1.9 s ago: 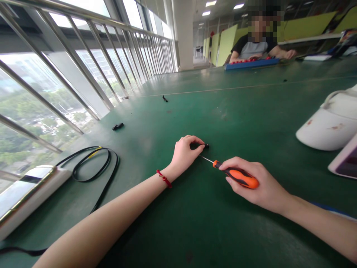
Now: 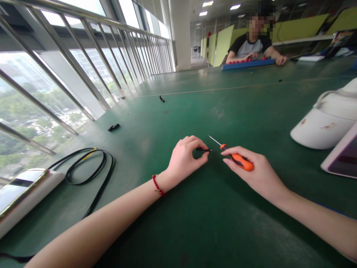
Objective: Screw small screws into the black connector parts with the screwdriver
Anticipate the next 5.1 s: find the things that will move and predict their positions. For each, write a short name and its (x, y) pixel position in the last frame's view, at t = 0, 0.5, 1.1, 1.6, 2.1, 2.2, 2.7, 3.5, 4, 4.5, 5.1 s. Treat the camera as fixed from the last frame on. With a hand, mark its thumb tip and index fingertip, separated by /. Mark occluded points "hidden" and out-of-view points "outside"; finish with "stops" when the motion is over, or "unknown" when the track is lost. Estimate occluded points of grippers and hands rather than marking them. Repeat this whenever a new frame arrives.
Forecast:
orange and black screwdriver: (233, 155) (230, 157) (228, 159) (227, 159) (227, 159) (226, 159) (225, 160) (225, 161) (225, 161) (229, 155) (233, 155)
small black connector part: (203, 150) (198, 148) (116, 138) (107, 145) (109, 144) (110, 144) (110, 145) (110, 144) (110, 144) (159, 145) (193, 145)
left hand: (206, 153)/(207, 153) (198, 152)/(200, 152) (122, 139)/(120, 139) (106, 144)/(103, 144) (109, 144)/(106, 144) (109, 144)/(106, 144) (109, 144)/(105, 145) (110, 144)/(105, 144) (110, 145)/(107, 144) (160, 146)/(162, 145) (194, 147)/(197, 146)
right hand: (225, 161)/(222, 158) (225, 163)/(220, 161) (223, 166)/(218, 163) (222, 166)/(218, 163) (223, 166)/(218, 164) (222, 167)/(217, 164) (221, 168)/(216, 165) (222, 170)/(216, 166) (221, 170)/(215, 167) (225, 165)/(219, 156) (228, 161)/(221, 151)

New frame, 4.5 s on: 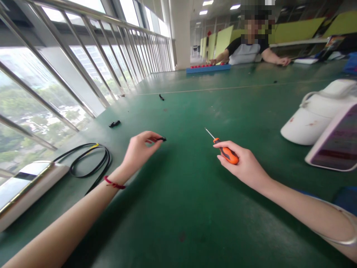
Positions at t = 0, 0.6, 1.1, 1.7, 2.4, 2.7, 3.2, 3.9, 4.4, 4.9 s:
orange and black screwdriver: (223, 149) (227, 148) (228, 155) (230, 154) (234, 148) (235, 153) (236, 150) (233, 148) (237, 157) (237, 158)
small black connector part: (159, 139) (191, 140) (191, 141) (192, 142) (195, 144) stops
left hand: (160, 141)/(162, 139) (192, 142)/(195, 141) (191, 142)/(195, 141) (193, 143)/(198, 142) (195, 146)/(199, 144) (196, 146)/(200, 145) (197, 147)/(201, 145) stops
right hand: (219, 157)/(214, 149) (222, 154)/(216, 145) (222, 159)/(219, 156) (224, 157)/(220, 155) (230, 152)/(234, 141) (228, 153)/(230, 148) (230, 155)/(237, 136) (229, 156)/(232, 143) (227, 155)/(230, 145) (228, 157)/(227, 152)

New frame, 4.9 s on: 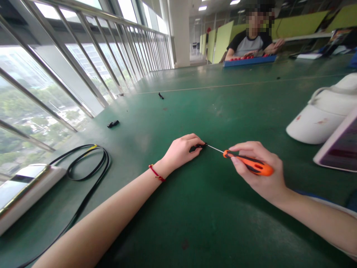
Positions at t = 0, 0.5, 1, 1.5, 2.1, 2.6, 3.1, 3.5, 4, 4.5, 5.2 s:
orange and black screwdriver: (243, 160) (242, 155) (237, 157) (238, 149) (236, 156) (237, 153) (235, 162) (234, 162) (233, 154) (234, 160) (233, 162)
right hand: (232, 159)/(232, 154) (233, 158)/(238, 141) (228, 160)/(228, 152) (232, 157)/(236, 142) (230, 159)/(230, 152) (231, 158)/(237, 139) (228, 164)/(225, 161) (228, 165)/(224, 162) (229, 162)/(230, 149) (225, 165)/(225, 153) (225, 165)/(224, 155)

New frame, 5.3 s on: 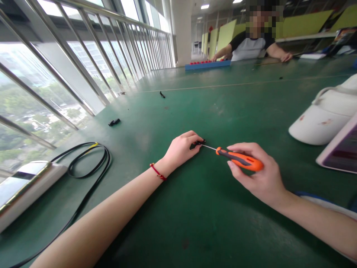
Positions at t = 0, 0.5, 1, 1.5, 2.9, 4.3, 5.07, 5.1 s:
orange and black screwdriver: (234, 156) (235, 160) (236, 152) (209, 120) (208, 119) (227, 117) stops
right hand: (230, 163)/(230, 152) (229, 163)/(228, 151) (229, 153)/(233, 154) (199, 112)/(208, 117) (205, 115)/(207, 113) (223, 107)/(229, 111) stops

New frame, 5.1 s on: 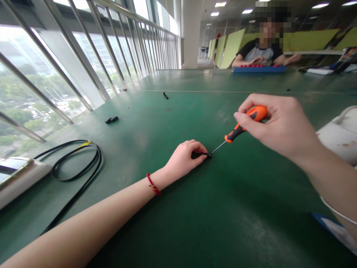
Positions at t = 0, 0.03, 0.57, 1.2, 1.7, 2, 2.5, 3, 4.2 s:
right hand: (235, 117)/(242, 123) (236, 117)/(242, 124) (238, 115)/(237, 121) (234, 108)/(238, 121) (229, 113)/(232, 121) (230, 115)/(233, 121) (228, 126)/(232, 118) (227, 119)/(231, 123) (225, 119)/(233, 120)

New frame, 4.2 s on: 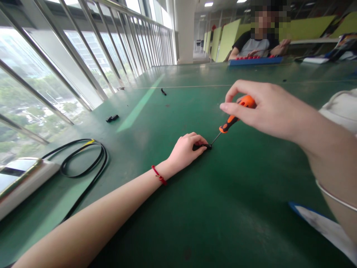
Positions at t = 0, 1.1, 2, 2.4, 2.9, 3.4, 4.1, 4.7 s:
orange and black screwdriver: (232, 120) (236, 122) (227, 119) (239, 135) (225, 143) stops
small black connector part: (202, 147) (203, 147) (202, 146) (203, 145) (212, 148) (213, 149) (213, 149) (188, 133)
left hand: (205, 148)/(208, 147) (203, 149)/(208, 147) (204, 149)/(208, 148) (205, 146)/(209, 145) (212, 151)/(215, 148) (214, 151)/(213, 150) (213, 151)/(213, 150) (188, 136)/(188, 136)
right hand: (223, 109)/(230, 110) (228, 111)/(232, 112) (217, 120)/(223, 117) (234, 140)/(230, 138) (220, 152)/(219, 148) stops

